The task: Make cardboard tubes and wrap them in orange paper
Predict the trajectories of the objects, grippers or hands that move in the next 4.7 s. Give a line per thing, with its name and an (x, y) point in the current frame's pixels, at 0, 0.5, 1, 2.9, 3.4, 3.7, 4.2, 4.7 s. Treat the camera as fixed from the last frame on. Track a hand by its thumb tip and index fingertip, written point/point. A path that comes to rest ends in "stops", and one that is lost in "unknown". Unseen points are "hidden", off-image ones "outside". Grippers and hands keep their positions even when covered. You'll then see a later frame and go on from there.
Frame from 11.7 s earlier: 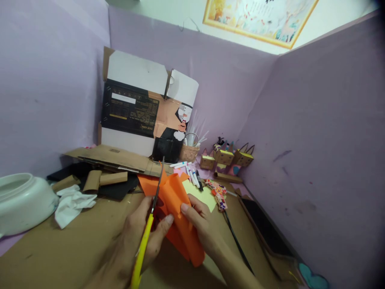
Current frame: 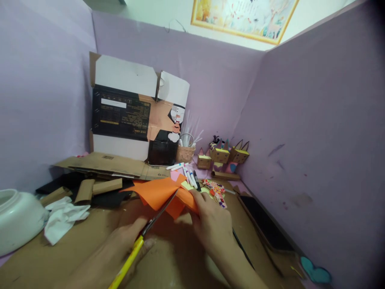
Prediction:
scissors with red and yellow handles: (141, 238) (136, 238) (138, 240) (104, 202) (122, 213) (131, 219) (125, 237) (125, 237)
tube wrapped in orange paper: (189, 201) (189, 198) (191, 196) (199, 198) (203, 200) (198, 202) (191, 211) (187, 216)
large orange paper sheet: (156, 193) (154, 194) (155, 197) (144, 177) (138, 184) (134, 188) (144, 192) (119, 149)
left hand: (148, 236)/(148, 234) (147, 234)/(148, 238) (151, 235)/(151, 219) (120, 189)/(117, 190) unknown
right hand: (194, 208)/(189, 193) (200, 205)/(191, 190) (207, 204)/(196, 186) (191, 207)/(193, 197) (202, 197)/(198, 184) (201, 197)/(194, 185) (190, 207)/(184, 196) (187, 210)/(181, 200)

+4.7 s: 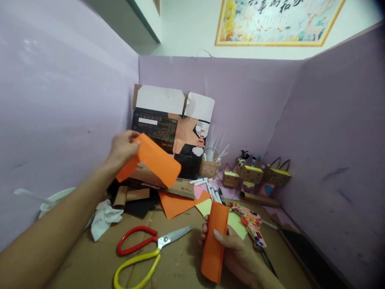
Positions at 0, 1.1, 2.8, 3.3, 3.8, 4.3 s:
scissors with red and yellow handles: (152, 247) (152, 247) (152, 247) (161, 239) (170, 230) (183, 234)
tube wrapped in orange paper: (215, 242) (213, 235) (208, 226) (218, 220) (230, 211) (240, 208)
large orange paper sheet: (150, 161) (134, 182) stops
left hand: (141, 144)/(141, 139) (169, 230)/(168, 214) (197, 243)/(194, 221) unknown
right hand: (216, 235)/(208, 221) (228, 218)/(213, 218) (206, 227)/(201, 221) (221, 223)/(212, 213) (237, 216)/(225, 208) (245, 210)/(234, 204)

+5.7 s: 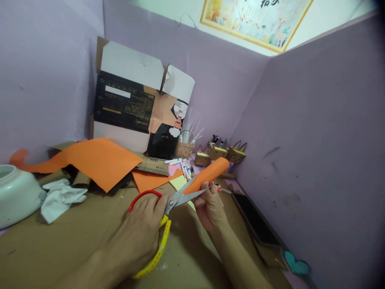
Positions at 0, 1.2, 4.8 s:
tube wrapped in orange paper: (206, 177) (204, 177) (191, 187)
left hand: (154, 220)/(168, 197) (150, 218)/(167, 207) unknown
right hand: (205, 181)/(203, 177) (200, 182)/(201, 178) (191, 187)/(190, 182)

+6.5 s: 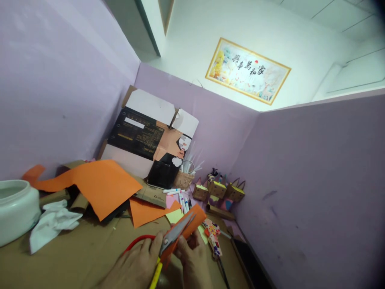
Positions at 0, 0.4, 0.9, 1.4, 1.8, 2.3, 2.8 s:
scissors with red and yellow handles: (157, 253) (157, 253) (158, 252) (155, 241) (117, 224) (116, 229) (116, 229)
tube wrapped in orange paper: (184, 230) (183, 232) (182, 232) (179, 233) (182, 232) (176, 238) (174, 240)
right hand: (178, 234)/(180, 226) (175, 237)/(178, 227) (174, 236)/(177, 227) (178, 233)/(181, 221) (188, 231)/(185, 222) (180, 247)/(178, 228) (179, 256)/(185, 226)

